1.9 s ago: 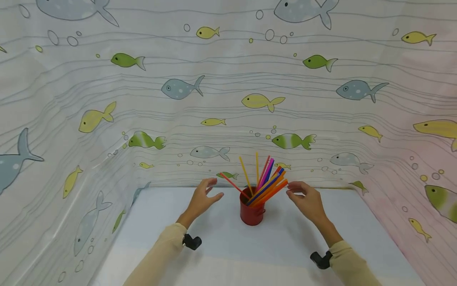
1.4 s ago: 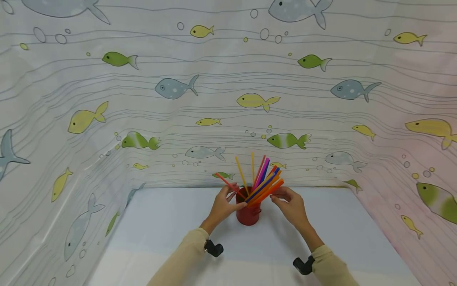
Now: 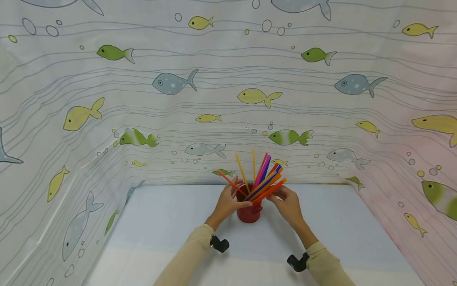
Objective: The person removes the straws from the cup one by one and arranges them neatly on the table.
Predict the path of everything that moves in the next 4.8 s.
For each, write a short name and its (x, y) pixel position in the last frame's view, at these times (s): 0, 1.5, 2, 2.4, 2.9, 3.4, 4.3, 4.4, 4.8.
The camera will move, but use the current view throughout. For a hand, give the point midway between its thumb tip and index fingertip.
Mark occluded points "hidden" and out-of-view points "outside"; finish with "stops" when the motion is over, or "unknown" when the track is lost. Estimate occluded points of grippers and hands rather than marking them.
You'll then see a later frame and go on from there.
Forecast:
orange straw: (263, 195) (287, 177) (305, 163) (301, 177) (287, 198) (282, 215) (280, 223) stops
right hand: (264, 192) (290, 170) (310, 155) (305, 161) (287, 180) (279, 195) (274, 204) stops

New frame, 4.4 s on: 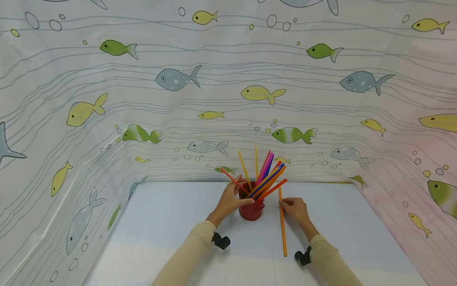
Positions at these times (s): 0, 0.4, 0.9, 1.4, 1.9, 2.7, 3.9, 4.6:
right hand: (277, 203) (278, 204) (278, 204) (278, 204) (280, 196) (268, 196) (264, 195) (266, 192)

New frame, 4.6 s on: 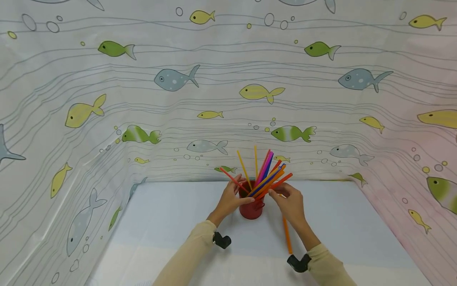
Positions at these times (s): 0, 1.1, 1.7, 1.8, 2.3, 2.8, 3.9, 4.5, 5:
red straw: (268, 190) (288, 170) (294, 181) (294, 184) (297, 197) (295, 210) (290, 219) stops
right hand: (266, 191) (287, 170) (295, 170) (296, 171) (294, 182) (291, 194) (285, 204) stops

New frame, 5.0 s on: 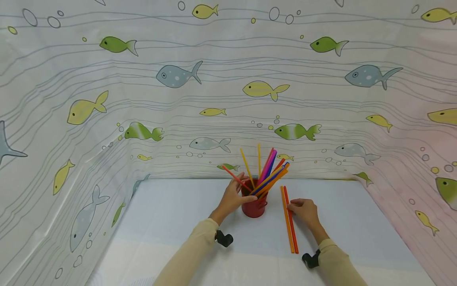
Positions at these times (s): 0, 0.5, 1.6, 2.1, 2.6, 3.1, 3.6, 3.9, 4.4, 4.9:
orange straw: hidden hidden (267, 183) (267, 183) (267, 183) (268, 182) (273, 178) (279, 177) (291, 173) (307, 166)
right hand: (286, 206) (289, 204) (274, 188) (268, 187) (267, 188) (269, 185) (275, 180) (280, 176) (292, 169) (304, 163)

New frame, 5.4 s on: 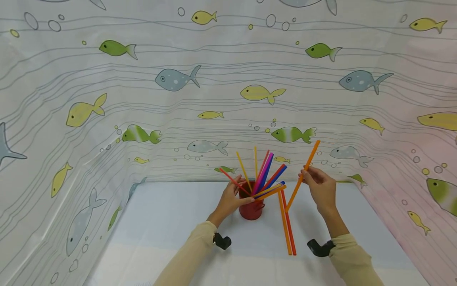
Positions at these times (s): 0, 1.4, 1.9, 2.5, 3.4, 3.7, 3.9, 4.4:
orange straw: (303, 176) (295, 211) (295, 216) (293, 218) (291, 219) stops
right hand: (301, 170) (290, 200) (290, 206) (287, 207) (286, 210) (287, 211) (288, 210) (286, 202)

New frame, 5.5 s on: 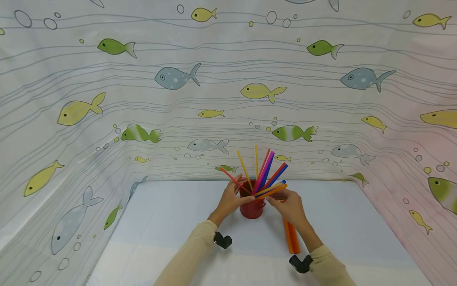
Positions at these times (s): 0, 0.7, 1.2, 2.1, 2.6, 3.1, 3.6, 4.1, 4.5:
orange straw: (265, 195) (265, 193) (268, 189) (285, 179) (295, 175) (303, 178) (302, 191) (300, 202) (300, 210)
right hand: (265, 197) (263, 195) (265, 190) (284, 178) (297, 172) (303, 171) (301, 179) (297, 188) (296, 195)

